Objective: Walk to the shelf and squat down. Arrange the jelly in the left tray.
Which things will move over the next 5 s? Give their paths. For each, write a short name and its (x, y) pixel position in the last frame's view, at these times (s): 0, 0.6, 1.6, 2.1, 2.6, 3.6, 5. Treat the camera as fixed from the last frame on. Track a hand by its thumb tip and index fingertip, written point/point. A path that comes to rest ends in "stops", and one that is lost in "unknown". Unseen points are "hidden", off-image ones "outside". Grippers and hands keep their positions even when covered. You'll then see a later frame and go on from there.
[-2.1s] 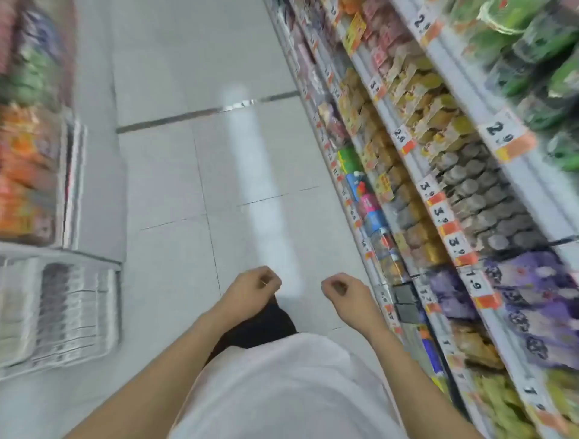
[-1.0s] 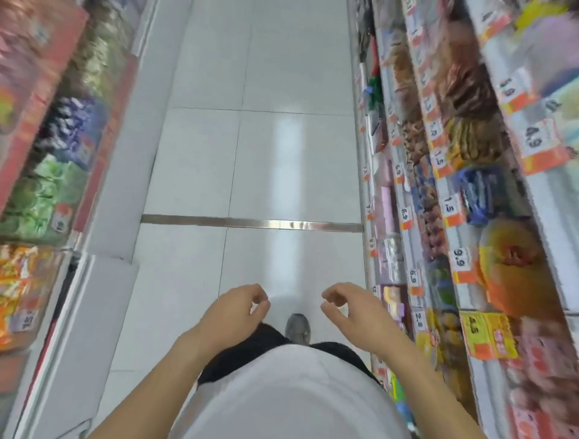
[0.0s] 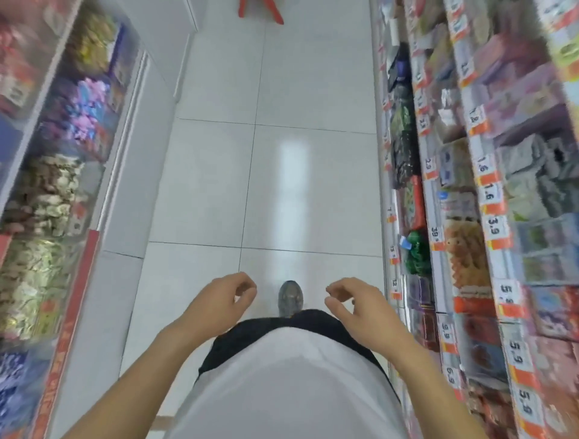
left hand: (253, 289)/(256, 294) (235, 9)/(238, 17) outside outside outside outside outside
right hand: (329, 299)/(327, 294) (287, 4)/(287, 11) outside outside outside outside outside

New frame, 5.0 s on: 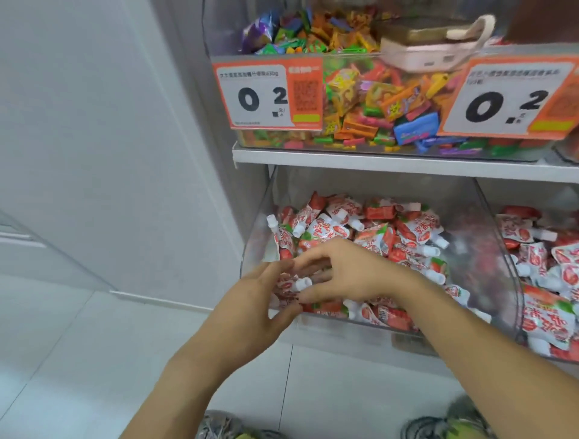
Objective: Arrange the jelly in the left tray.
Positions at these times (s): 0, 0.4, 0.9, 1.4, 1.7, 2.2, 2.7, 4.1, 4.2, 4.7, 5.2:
red and white jelly pouch: (288, 288) (290, 294) (286, 296) (289, 294) (291, 296) (290, 295) (288, 296) (281, 301) stops
red and white jelly pouch: (308, 215) (296, 227) (313, 230) (322, 235) (322, 235) (322, 235) (322, 235) (322, 235) (322, 235) (322, 235) hidden
red and white jelly pouch: hidden hidden hidden (377, 231) (359, 252) (347, 260) (347, 260) hidden hidden (350, 251) (331, 238)
red and white jelly pouch: hidden hidden (299, 272) (299, 272) (299, 272) (294, 264) (287, 260) (282, 274) (281, 277) hidden hidden
left hand: (306, 301)/(302, 260) (308, 291)/(294, 289) (304, 291)/(298, 287) (309, 292)/(303, 285) (310, 294)/(308, 287) (299, 290)/(299, 290) (285, 285)/(284, 282) (286, 302)/(255, 235) (285, 294)/(256, 231) (310, 281)/(299, 262) (333, 264)/(307, 212)
right hand: (294, 299)/(287, 273) (275, 252)/(273, 214) (319, 238)/(309, 222) (389, 236)/(376, 224) (347, 278)/(369, 258) (289, 269)/(287, 251) (286, 275)/(292, 248) (289, 266)/(279, 251) (297, 277)/(282, 260) (339, 287)/(335, 211) (338, 241)/(342, 225)

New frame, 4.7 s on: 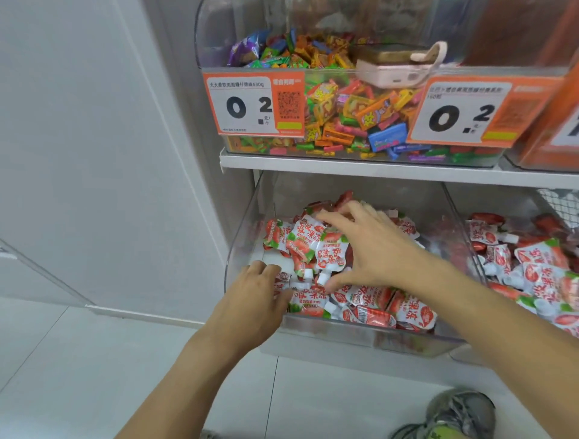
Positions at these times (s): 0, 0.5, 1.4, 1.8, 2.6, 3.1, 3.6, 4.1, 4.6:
red and white jelly pouch: (331, 252) (313, 238) (270, 263) stops
red and white jelly pouch: (277, 234) (277, 234) (277, 234) (271, 234) (292, 240) (333, 241) (297, 237) (201, 231) (213, 225)
left hand: (294, 282)/(283, 265) (315, 262)/(290, 214) (231, 274)/(236, 232) (232, 275)/(234, 229) (230, 278)/(234, 229) (242, 268)/(233, 230) (324, 256)/(304, 211) (224, 228)/(193, 223) (244, 223)/(204, 221)
right hand: (322, 287)/(317, 216) (320, 241)/(323, 227) (274, 218)/(273, 211) (272, 252)/(270, 217) (298, 250)/(289, 235) (335, 256)/(326, 227) (311, 226)/(307, 208) (290, 235)/(273, 221) (310, 227)/(299, 225)

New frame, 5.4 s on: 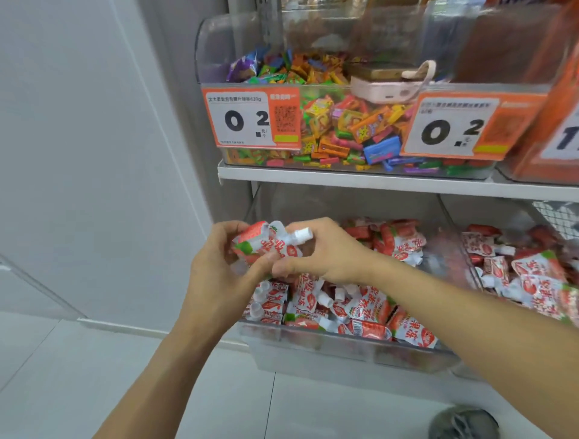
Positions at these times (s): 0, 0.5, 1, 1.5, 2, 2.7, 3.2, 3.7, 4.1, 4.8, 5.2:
red and white jelly pouch: (267, 243) (272, 250) (266, 258) (272, 259) stops
red and white jelly pouch: hidden hidden (278, 231) (278, 231) (282, 234) (274, 250) (281, 250) (289, 250) (290, 245) (275, 247) (275, 247)
red and white jelly pouch: hidden hidden hidden (328, 251) (328, 251) (328, 251) (328, 251) (333, 248) (306, 215) (282, 239) (279, 238)
left hand: (277, 251)/(257, 234) (232, 270)/(233, 267) (232, 265)/(235, 260) (235, 261)/(233, 260) (236, 260)/(233, 260) (236, 254)/(234, 256) (297, 238)/(289, 214) (294, 255)/(287, 242) (294, 251)/(288, 242) (242, 269)/(246, 254) (232, 272)/(243, 259)
right hand: (275, 269)/(272, 250) (274, 252)/(268, 237) (272, 263)/(265, 250) (285, 224)/(286, 211) (299, 242)/(282, 226) (282, 257)/(270, 244) (306, 249)/(287, 243) (337, 261)/(328, 244) (309, 200)/(311, 207) (265, 226)/(273, 241) (287, 209)/(287, 220)

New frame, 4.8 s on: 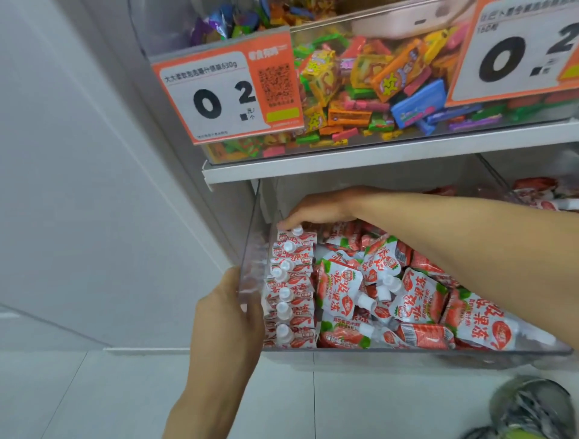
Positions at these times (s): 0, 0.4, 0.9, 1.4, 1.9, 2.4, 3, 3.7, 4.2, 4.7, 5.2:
red and white jelly pouch: (339, 288) (339, 288) (339, 288) (339, 288) (339, 288) (339, 288) (337, 285) (350, 187) (308, 203) (293, 213) (291, 216)
red and white jelly pouch: (342, 235) (342, 235) (334, 236) (338, 228) (288, 221) (289, 223) (309, 214) (305, 218) (306, 227) (295, 227) hidden
left hand: (258, 287)/(259, 268) (246, 292)/(257, 274) (247, 285)/(256, 271) (245, 288)/(250, 273) (251, 281)/(248, 270) (253, 275)/(246, 267) (308, 229)/(309, 199) (312, 229)/(294, 198) (311, 231)/(302, 217) (257, 278)/(246, 229) (252, 272)/(238, 228)
right hand: (275, 227)/(287, 241) (296, 202)/(298, 214) (335, 248)/(314, 213) (346, 241)/(338, 217) (287, 220)/(292, 215) (293, 222)/(295, 219) (341, 308)/(340, 263) (350, 191)/(358, 187) (313, 199)/(309, 190) (298, 209)/(292, 206) (295, 212)/(301, 213)

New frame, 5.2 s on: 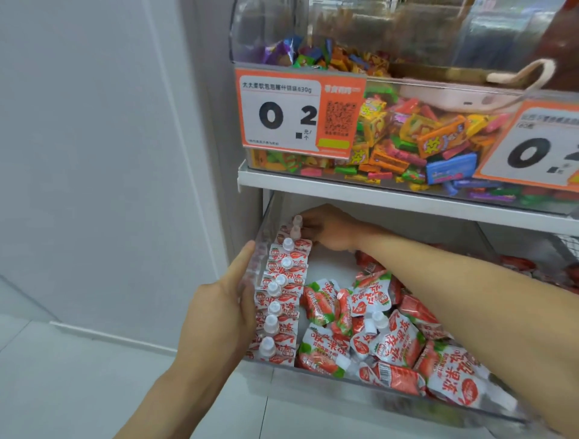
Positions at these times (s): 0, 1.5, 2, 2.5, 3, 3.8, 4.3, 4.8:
red and white jelly pouch: (323, 351) (335, 359) (327, 361) (319, 354) (324, 356) (351, 367) (319, 365) (326, 366)
red and white jelly pouch: (399, 339) (418, 303) (421, 318) (425, 336) (417, 266) (416, 278) (343, 336) (329, 346)
red and white jelly pouch: (344, 312) (344, 312) (344, 312) (344, 312) (344, 312) (344, 312) (346, 322) (348, 333)
left hand: (251, 279)/(249, 233) (365, 346)/(360, 312) (356, 360)/(354, 318) (335, 364)/(334, 314) (344, 366)/(341, 311) (374, 374)/(379, 366) (367, 386)/(333, 365) (356, 376)/(343, 330)
right hand: (299, 231)/(303, 234) (401, 317)/(410, 310) (368, 356)/(365, 308) (428, 327)/(425, 310) (425, 281)/(439, 277) (436, 268)/(449, 271) (352, 340)/(362, 336) (362, 353)/(342, 306)

